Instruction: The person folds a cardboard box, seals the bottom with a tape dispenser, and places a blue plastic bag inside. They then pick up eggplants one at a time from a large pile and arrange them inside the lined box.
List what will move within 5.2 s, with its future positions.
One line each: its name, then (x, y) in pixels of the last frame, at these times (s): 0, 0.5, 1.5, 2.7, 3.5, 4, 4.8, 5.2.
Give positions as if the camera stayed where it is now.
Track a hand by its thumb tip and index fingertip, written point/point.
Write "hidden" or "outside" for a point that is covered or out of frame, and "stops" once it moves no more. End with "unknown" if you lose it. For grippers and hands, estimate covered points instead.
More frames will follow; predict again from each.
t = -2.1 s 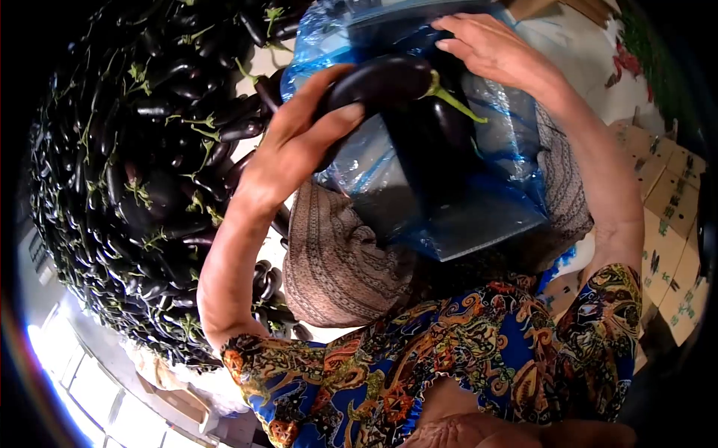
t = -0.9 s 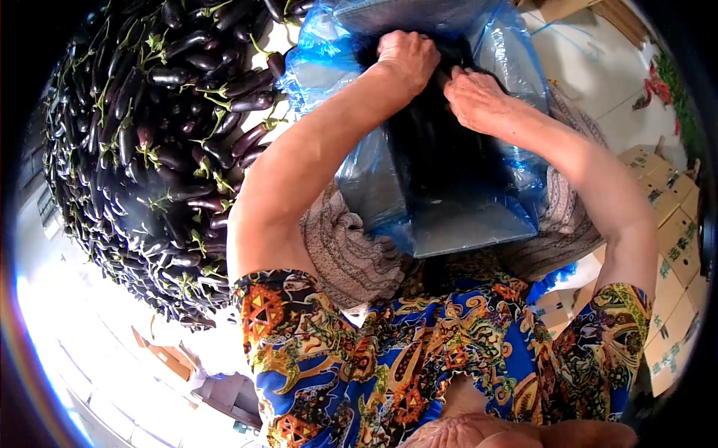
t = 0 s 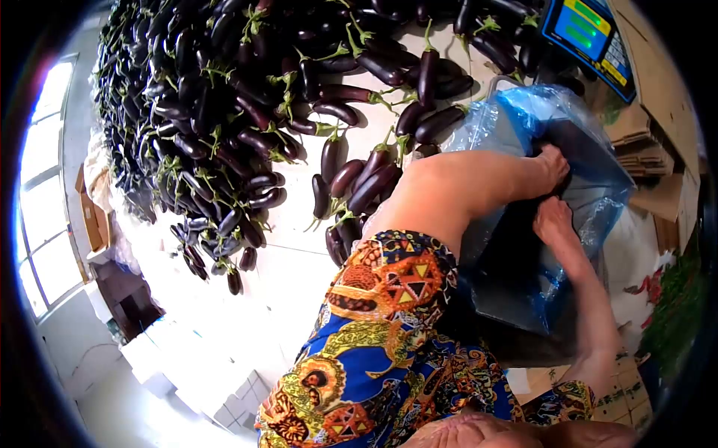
dark purple eggplant: (381, 68) (381, 68) (426, 79) (507, 242) (524, 252) hidden hidden hidden
long dark eggplant with a long stem: hidden hidden hidden hidden hidden hidden (250, 83) (308, 50)
left hand: (556, 181)/(558, 168) (469, 98)/(480, 85) (412, 77)/(422, 76) (501, 250)/(522, 248) (483, 118)/(487, 110) (428, 97)/(413, 86) (263, 78)/(239, 91) (322, 69)/(310, 56)
right hand: (538, 214)/(541, 206) (551, 200)/(565, 166) (580, 198)/(589, 173) (576, 193)/(583, 185) (562, 219)/(565, 201) (555, 220)/(555, 202) (565, 222)/(562, 212) (575, 198)/(574, 186)

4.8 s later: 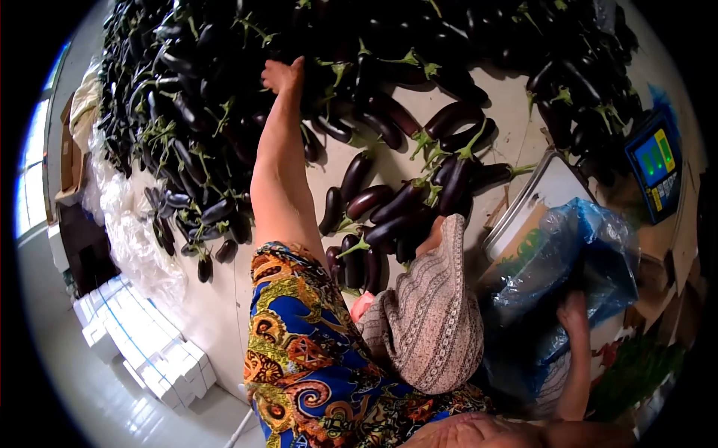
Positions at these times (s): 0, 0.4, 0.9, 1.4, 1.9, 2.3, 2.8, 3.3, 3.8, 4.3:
long dark eggplant with a long stem: (286, 58) (407, 63) (575, 341) (551, 333) (546, 322) (545, 313) (555, 301) stops
large glossy purple eggplant: hidden hidden hidden hidden hidden hidden hidden hidden (328, 33) (361, 115)
left hand: (302, 58)/(269, 63) (419, 95)/(402, 68) (572, 344)/(564, 320) (535, 286)/(533, 285) (513, 283)/(511, 284) (519, 315)/(527, 308) (353, 122)/(350, 114) (315, 56)/(294, 43) (341, 22)/(321, 5) (295, 83)/(315, 79)
right hand: (562, 296)/(561, 286) (583, 289)/(584, 277) (586, 335)/(599, 305) (556, 308)/(580, 296) (553, 294)/(571, 286) (552, 300)/(581, 282) (555, 305)/(581, 285) stops

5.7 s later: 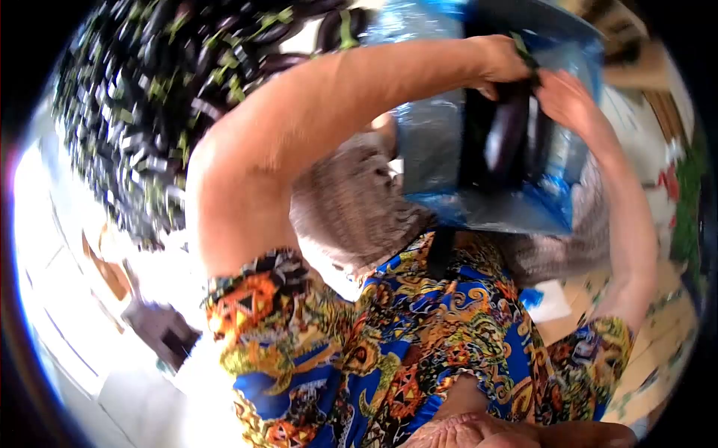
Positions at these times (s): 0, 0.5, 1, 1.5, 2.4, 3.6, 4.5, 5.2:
large glossy purple eggplant: (507, 132) (526, 146) stops
long reddish-purple eggplant: (326, 132) (326, 132) (326, 132) (334, 118) (537, 145) (534, 149) (590, 128) (590, 128)
left hand: (484, 98)/(513, 76) (282, 191)/(282, 184) (356, 172)/(329, 157) (331, 141)/(339, 127) (495, 103)/(540, 131) (509, 114)/(520, 111) (510, 150)/(533, 133) (507, 139)/(532, 121)
right hand: (544, 92)/(543, 84) (524, 101)/(532, 70) (550, 103)/(557, 78) (548, 101)/(556, 79) (515, 70)/(522, 51) (533, 81)/(546, 71) (611, 125)/(614, 121) (612, 125)/(618, 115)

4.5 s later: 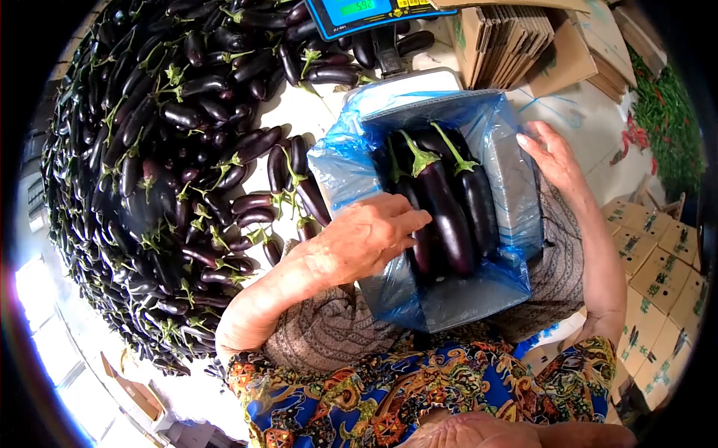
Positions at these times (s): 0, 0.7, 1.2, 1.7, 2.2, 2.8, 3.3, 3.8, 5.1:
cardboard box: (440, 207) (440, 207) (437, 211) (436, 219) (431, 222) (426, 217) (434, 199) stops
blue plastic bag: (435, 205) (435, 205) (434, 209) (433, 216) (428, 222) (423, 216) (433, 195) stops
left hand: (409, 244)/(425, 218) (405, 235)/(421, 208) (372, 212)/(367, 187) (362, 225)/(368, 191) (358, 242)/(360, 203) (356, 228)/(356, 197) (315, 167)/(335, 159) (297, 179)/(316, 165) (309, 193)/(327, 182)
right hand: (521, 138)/(526, 127) (517, 143)/(520, 126) (516, 175)/(511, 164) (535, 205)/(523, 183) (527, 199)/(521, 190) (522, 195)/(515, 184) (533, 155)/(527, 143) (532, 143)/(529, 126) (538, 132)/(536, 114)

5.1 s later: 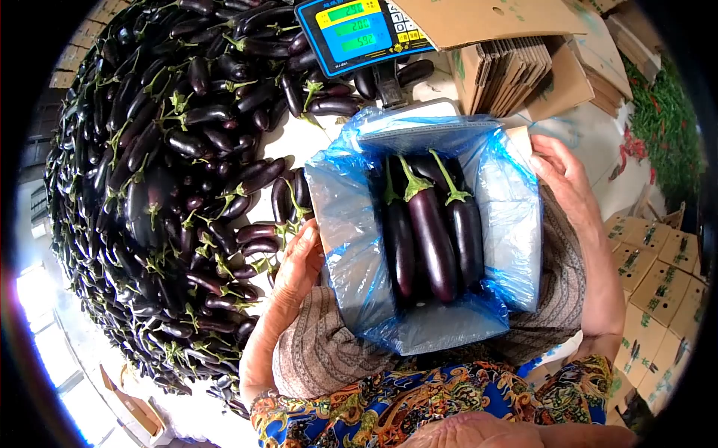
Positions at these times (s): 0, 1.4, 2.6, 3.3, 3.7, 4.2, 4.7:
large glossy purple eggplant: (433, 243) (440, 247) (286, 272) (277, 279) stops
tapered dark eggplant: hidden hidden hidden hidden hidden (226, 352) (235, 330)
left hand: (309, 227)/(328, 215) (413, 242)/(426, 222) (271, 275)/(255, 268) (225, 334)/(216, 342) (225, 348)/(226, 355) (232, 349)/(233, 363) (259, 317)/(265, 319)
right hand: (534, 158)/(531, 139) (430, 195)/(435, 177) (451, 235)/(440, 208) (464, 226)/(452, 215) (473, 214)/(460, 196) (475, 222)/(457, 201) (472, 220)/(453, 197)

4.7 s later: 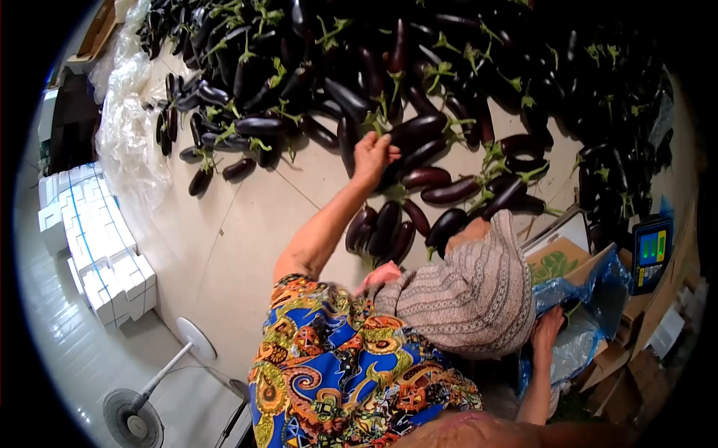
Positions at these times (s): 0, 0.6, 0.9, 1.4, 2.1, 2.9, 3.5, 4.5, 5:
thick glossy black-purple eggplant: hidden (343, 135) (355, 141) (590, 268) (541, 311) (546, 299) (553, 300) (558, 300) (573, 321)
left hand: (388, 134)/(386, 141) (354, 148)/(334, 135) (365, 157)/(340, 146) (576, 277)/(603, 230) (544, 294)/(551, 304) (559, 280)/(559, 274) (572, 278)/(573, 277) (575, 282)/(578, 281) (613, 277)/(610, 271)
right hand: (537, 317)/(551, 301) (537, 313)/(545, 301) (531, 315)/(540, 306) (542, 320)/(550, 313) (547, 313)/(554, 305) (513, 327)/(520, 326) (521, 323)/(526, 315) (520, 311)/(527, 303) (590, 337)/(590, 342)

